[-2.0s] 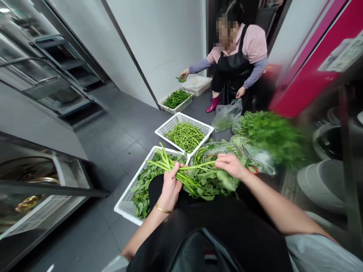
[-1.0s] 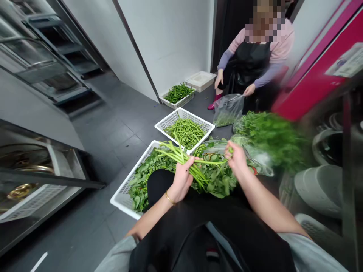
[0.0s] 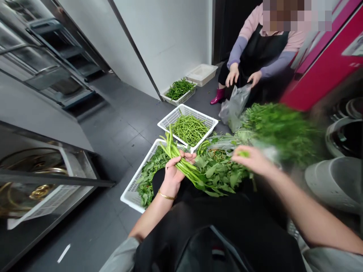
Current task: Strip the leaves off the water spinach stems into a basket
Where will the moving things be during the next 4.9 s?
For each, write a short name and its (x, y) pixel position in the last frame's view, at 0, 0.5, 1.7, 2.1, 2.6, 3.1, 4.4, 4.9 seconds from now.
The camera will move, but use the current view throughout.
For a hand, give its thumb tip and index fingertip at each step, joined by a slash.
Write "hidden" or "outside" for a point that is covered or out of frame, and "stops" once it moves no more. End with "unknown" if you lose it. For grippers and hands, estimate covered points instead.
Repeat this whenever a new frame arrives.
bunch of water spinach stems: (183, 166) (185, 164) (181, 157) (187, 155) (178, 160) (181, 165) (184, 161) (185, 164)
left hand: (183, 157)/(182, 157) (190, 159)/(191, 155) (179, 142)/(181, 144) (194, 151)/(193, 155) (181, 156)/(181, 153) (183, 155)/(182, 157) (195, 161)/(194, 162) (189, 155)/(187, 155)
right hand: (230, 156)/(231, 157) (208, 163)/(212, 167) (223, 152)/(221, 151) (202, 156)/(200, 156) (238, 160)/(234, 160) (214, 172)/(217, 176) (198, 168)/(200, 171) (228, 128)/(223, 138)

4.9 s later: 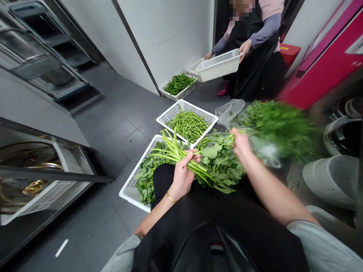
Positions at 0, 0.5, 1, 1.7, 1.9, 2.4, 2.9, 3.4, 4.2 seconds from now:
bunch of water spinach stems: (188, 160) (182, 159) (177, 163) (173, 164) (178, 164) (184, 161) (182, 161) (186, 160) (179, 158)
left hand: (193, 151)/(191, 152) (179, 144)/(178, 147) (176, 147)/(176, 151) (172, 152)/(172, 152) (183, 154)/(179, 155) (192, 153)/(187, 156) (190, 153)/(185, 156) (197, 155)/(193, 159) (181, 146)/(180, 148)
right hand: (233, 125)/(227, 135) (214, 173)/(214, 173) (237, 160)/(235, 157) (228, 159)/(225, 158) (230, 151)/(228, 156) (228, 155)/(228, 153) (252, 139)/(252, 147) (205, 160)/(207, 164) (201, 174)/(205, 175)

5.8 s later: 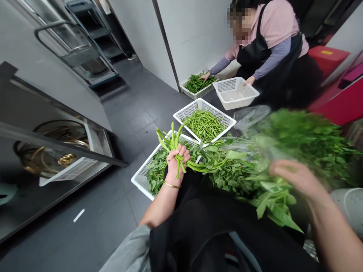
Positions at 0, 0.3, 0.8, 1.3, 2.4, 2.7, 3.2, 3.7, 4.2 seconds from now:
bunch of water spinach stems: (179, 155) (196, 154) (200, 148) (186, 149) (181, 150) (185, 155) (191, 157) (196, 156) (189, 155)
handful of water spinach leaves: hidden hidden hidden hidden (228, 189) (237, 186) (274, 183) (246, 177) (257, 171)
left hand: (181, 150)/(178, 153) (205, 149)/(202, 155) (210, 148)/(208, 149) (190, 143)/(188, 146) (171, 131)/(175, 139) (170, 134)/(175, 139) (182, 138)/(184, 143) (186, 139)/(187, 144) (192, 149)/(188, 153)
right hand: (267, 168)/(270, 175) (215, 168)/(213, 161) (210, 156)/(210, 156) (214, 116)/(217, 118) (235, 181)/(226, 173) (225, 166)/(221, 164) (267, 158)/(261, 158) (235, 152)/(231, 150) (272, 147)/(263, 154)

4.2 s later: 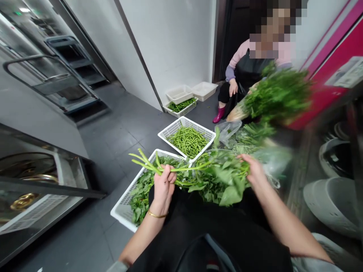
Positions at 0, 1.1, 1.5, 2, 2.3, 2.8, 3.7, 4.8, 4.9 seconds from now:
bunch of water spinach stems: (169, 173) (170, 171) (165, 176) (173, 175) (171, 172) (170, 176) (119, 219) (154, 173) (161, 173)
handful of water spinach leaves: (234, 178) (219, 190) (235, 183) (210, 196) (227, 186) (214, 200) (168, 146) hidden hidden
left hand: (172, 167)/(169, 171) (174, 166)/(171, 170) (175, 168)/(170, 173) (184, 171)/(179, 176) (179, 170)/(175, 174) (173, 167)/(171, 171) (117, 211)/(117, 217) (134, 161)/(131, 168) (139, 159)/(136, 167)
right hand: (241, 156)/(236, 162) (216, 175)/(210, 171) (239, 163)/(237, 169) (204, 175)/(204, 179) (224, 169)/(228, 173) (207, 188)/(211, 194) (164, 139)/(169, 140) (214, 168)/(212, 168) (222, 165)/(219, 164)

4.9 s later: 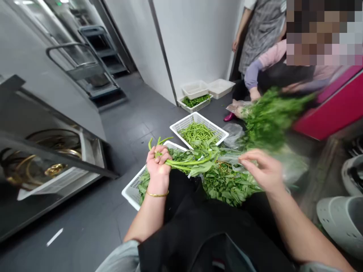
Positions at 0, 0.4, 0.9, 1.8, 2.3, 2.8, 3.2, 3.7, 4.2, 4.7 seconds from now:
bunch of water spinach stems: (175, 162) (186, 163) (186, 164) (191, 170) (191, 165) (176, 161) (177, 161) (178, 158) (169, 157) (173, 160)
handful of water spinach leaves: hidden hidden hidden (232, 180) (226, 188) (226, 193) (225, 197) (246, 196) (263, 171) (233, 188)
left hand: (157, 146)/(153, 154) (180, 151)/(179, 153) (186, 155)/(187, 156) (188, 159)/(189, 160) (197, 161)/(197, 163) (168, 149)/(168, 147) (165, 148)/(166, 147) (183, 150)/(178, 154) (171, 147)/(169, 153) (178, 150)/(176, 157)
right hand: (237, 162)/(234, 161) (225, 167)/(220, 166) (235, 157)/(233, 163) (241, 158)/(237, 168) (209, 175)/(213, 179) unknown

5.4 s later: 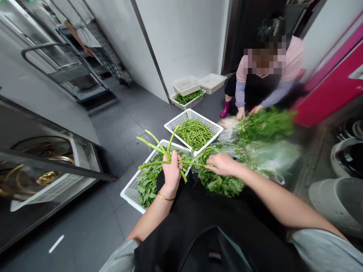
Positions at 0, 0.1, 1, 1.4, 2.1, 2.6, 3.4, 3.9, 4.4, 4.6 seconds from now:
bunch of water spinach stems: (171, 159) (172, 161) (166, 162) (162, 156) (164, 161) (176, 159) (158, 159) (167, 170) (103, 189) (113, 183)
handful of water spinach leaves: (221, 181) (219, 184) (219, 195) (228, 181) (226, 160) (213, 183) (231, 187) (222, 168) (166, 147) (154, 153)
left hand: (176, 151)/(175, 157) (179, 153)/(178, 159) (168, 150)/(167, 157) (161, 146)/(162, 157) (166, 152)/(166, 162) (178, 151)/(175, 160) (159, 148)/(157, 157) (167, 158)/(164, 167) (108, 179)/(108, 186) (116, 173)/(114, 178)
right hand: (206, 168)/(210, 170) (207, 164)/(210, 169) (211, 187)/(210, 189) (217, 173)/(216, 174) (233, 147)/(233, 152) (195, 173)/(197, 175) (214, 178)/(209, 171) (222, 151)/(221, 155) (165, 143)/(166, 142) (160, 153)/(158, 145)

